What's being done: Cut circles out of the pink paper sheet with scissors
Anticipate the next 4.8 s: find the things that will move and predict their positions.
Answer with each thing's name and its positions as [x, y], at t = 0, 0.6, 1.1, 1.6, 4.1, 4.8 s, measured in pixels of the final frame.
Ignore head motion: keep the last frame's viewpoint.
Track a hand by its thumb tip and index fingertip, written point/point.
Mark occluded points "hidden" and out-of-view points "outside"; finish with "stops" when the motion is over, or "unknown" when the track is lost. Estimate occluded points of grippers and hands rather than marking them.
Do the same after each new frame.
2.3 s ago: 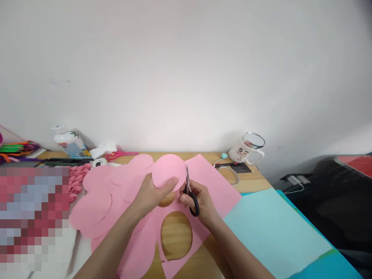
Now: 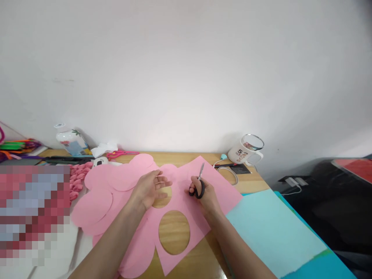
black-handled scissors: [198, 184] [198, 183] [199, 184] [211, 181] [188, 196] [196, 199]
pink paper sheet: [191, 205] [191, 205] [192, 205] [181, 171] [152, 155] [156, 157]
left hand: [161, 172]/[161, 174] [180, 184]/[175, 193] [187, 183]/[179, 188] [179, 178]/[162, 183] [175, 175]/[176, 178] [178, 183]/[176, 182]
right hand: [191, 175]/[193, 182] [190, 176]/[193, 183] [192, 175]/[194, 182] [204, 172]/[205, 176] [176, 202]/[180, 188] [187, 198]/[183, 183]

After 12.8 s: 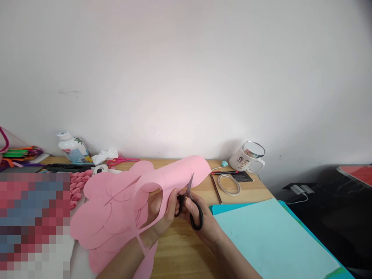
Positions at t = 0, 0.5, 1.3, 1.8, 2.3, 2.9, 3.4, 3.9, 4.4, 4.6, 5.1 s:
left hand: [178, 192]/[182, 201] [178, 194]/[181, 193] [174, 186]/[174, 186] [176, 189]/[173, 180] [175, 190]/[171, 179] [177, 191]/[171, 180] [175, 189]/[172, 181] [176, 188]/[169, 176] stops
right hand: [186, 199]/[178, 200] [186, 197]/[176, 192] [180, 195]/[177, 195] [181, 199]/[179, 196] [183, 197]/[184, 200] stops

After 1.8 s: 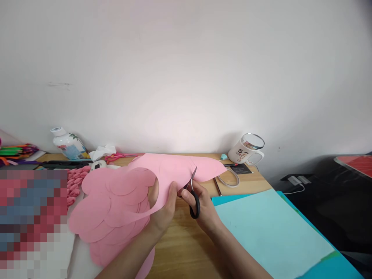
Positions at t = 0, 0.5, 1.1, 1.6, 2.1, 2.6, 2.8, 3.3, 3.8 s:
right hand: [181, 192]/[179, 190] [182, 191]/[184, 194] stops

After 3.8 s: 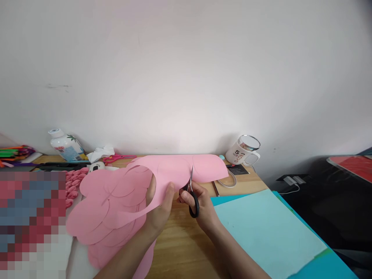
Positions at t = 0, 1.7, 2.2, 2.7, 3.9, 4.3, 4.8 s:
black-handled scissors: [192, 192] [192, 191] [193, 191] hidden [187, 199] stops
pink paper sheet: [176, 169] [187, 171] [188, 171] hidden [171, 171] [166, 166] [165, 167]

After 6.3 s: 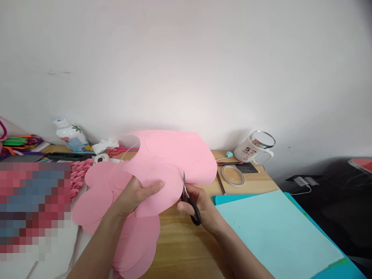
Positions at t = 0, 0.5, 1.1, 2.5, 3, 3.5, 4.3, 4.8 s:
black-handled scissors: [188, 200] [188, 199] [188, 199] [187, 202] [199, 189] [190, 195] stops
pink paper sheet: [169, 163] [168, 163] [167, 164] [166, 166] [196, 156] [180, 168] stops
left hand: [167, 180]/[166, 169] [166, 180]/[166, 168] [164, 179]/[161, 162] [157, 183]/[161, 169] [189, 212]/[182, 197] [177, 180]/[177, 184] [179, 184]/[178, 186] [176, 182]/[178, 184]
right hand: [179, 208]/[181, 201] [180, 207]/[182, 206] [179, 209]/[182, 208] [175, 211]/[182, 210] [187, 186]/[190, 195] [177, 197]/[182, 199] [179, 199]/[183, 199] [179, 202]/[183, 201]

